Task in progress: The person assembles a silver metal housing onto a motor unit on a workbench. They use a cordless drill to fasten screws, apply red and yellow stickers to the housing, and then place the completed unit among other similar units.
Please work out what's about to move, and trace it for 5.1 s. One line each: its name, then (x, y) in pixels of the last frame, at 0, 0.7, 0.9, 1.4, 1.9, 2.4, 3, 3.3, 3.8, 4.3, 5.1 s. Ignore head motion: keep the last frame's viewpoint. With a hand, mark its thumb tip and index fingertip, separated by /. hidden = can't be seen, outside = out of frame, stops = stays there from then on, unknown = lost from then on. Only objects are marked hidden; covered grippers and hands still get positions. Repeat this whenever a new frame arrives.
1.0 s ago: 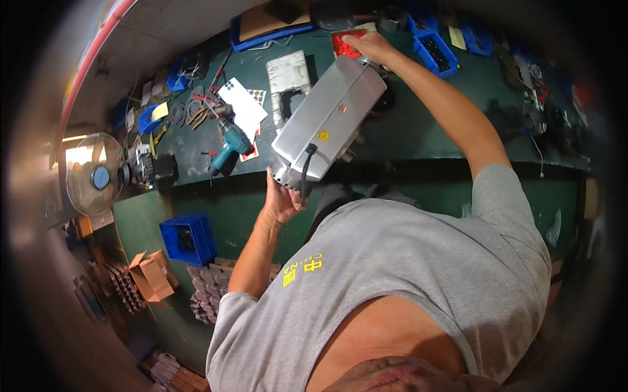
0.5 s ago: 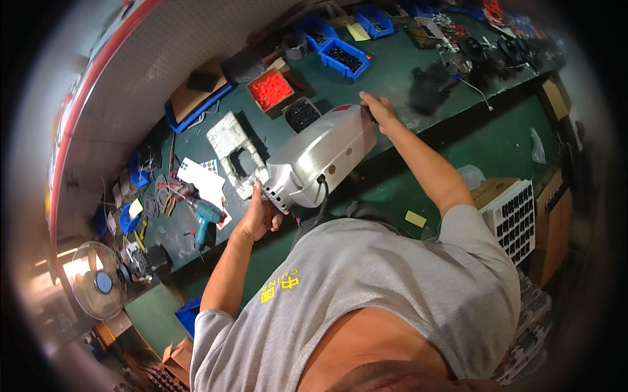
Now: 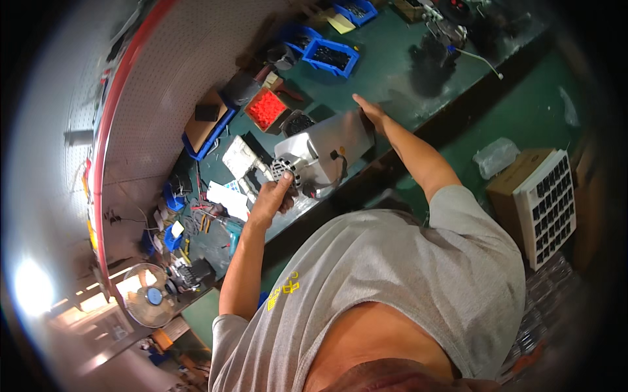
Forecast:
silver metal motor unit with black cable: (326, 150) (359, 111) (357, 114) (355, 119) (352, 114) (350, 112) (354, 120) (337, 134) (343, 147) (296, 254) (302, 359)
left hand: (287, 175)/(290, 194) (349, 78)/(350, 75) (352, 77)/(352, 75) (349, 73)/(349, 71) (348, 72)/(348, 69) (350, 73)/(350, 70) (343, 93)/(342, 80) (316, 122)/(303, 101) (306, 164)/(284, 157) (261, 307)/(255, 298) (310, 388)/(309, 383)
right hand: (353, 96)/(353, 113) (398, 96)/(384, 106) (401, 104)/(390, 103) (406, 121)/(396, 126) (361, 152)/(359, 154) (360, 145)/(368, 149) (386, 136)/(390, 128) (375, 109)/(371, 115) (350, 106)/(342, 118) (298, 197)/(309, 194) (267, 337)/(277, 333)

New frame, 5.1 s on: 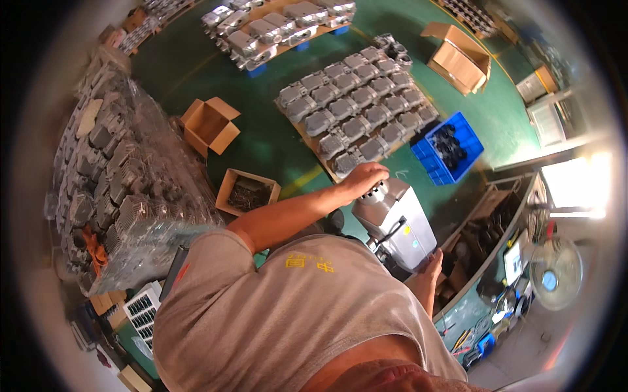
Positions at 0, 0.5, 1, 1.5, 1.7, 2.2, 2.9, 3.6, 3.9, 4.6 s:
silver metal motor unit with black cable: (396, 223) (328, 115) (275, 59) (251, 28) (248, 23) (241, 17) (241, 3) (261, 12) (262, 16) (262, 10)
left hand: (384, 174)/(387, 174) (277, 89)/(286, 90) (235, 44)/(243, 46) (218, 23)/(225, 27) (219, 19)/(224, 23) (220, 11)/(223, 17) outside (274, 1)/(275, 3) (275, 6)/(274, 7) (238, 14)/(236, 15)
right hand: (440, 247)/(426, 249) (386, 116)/(382, 126) (328, 55)/(327, 62) (291, 19)/(292, 23) (285, 14)/(285, 18) (271, 11)/(270, 14) (250, 14)/(248, 15) (255, 23)/(254, 24) (256, 24)/(256, 26) (270, 18)/(268, 20)

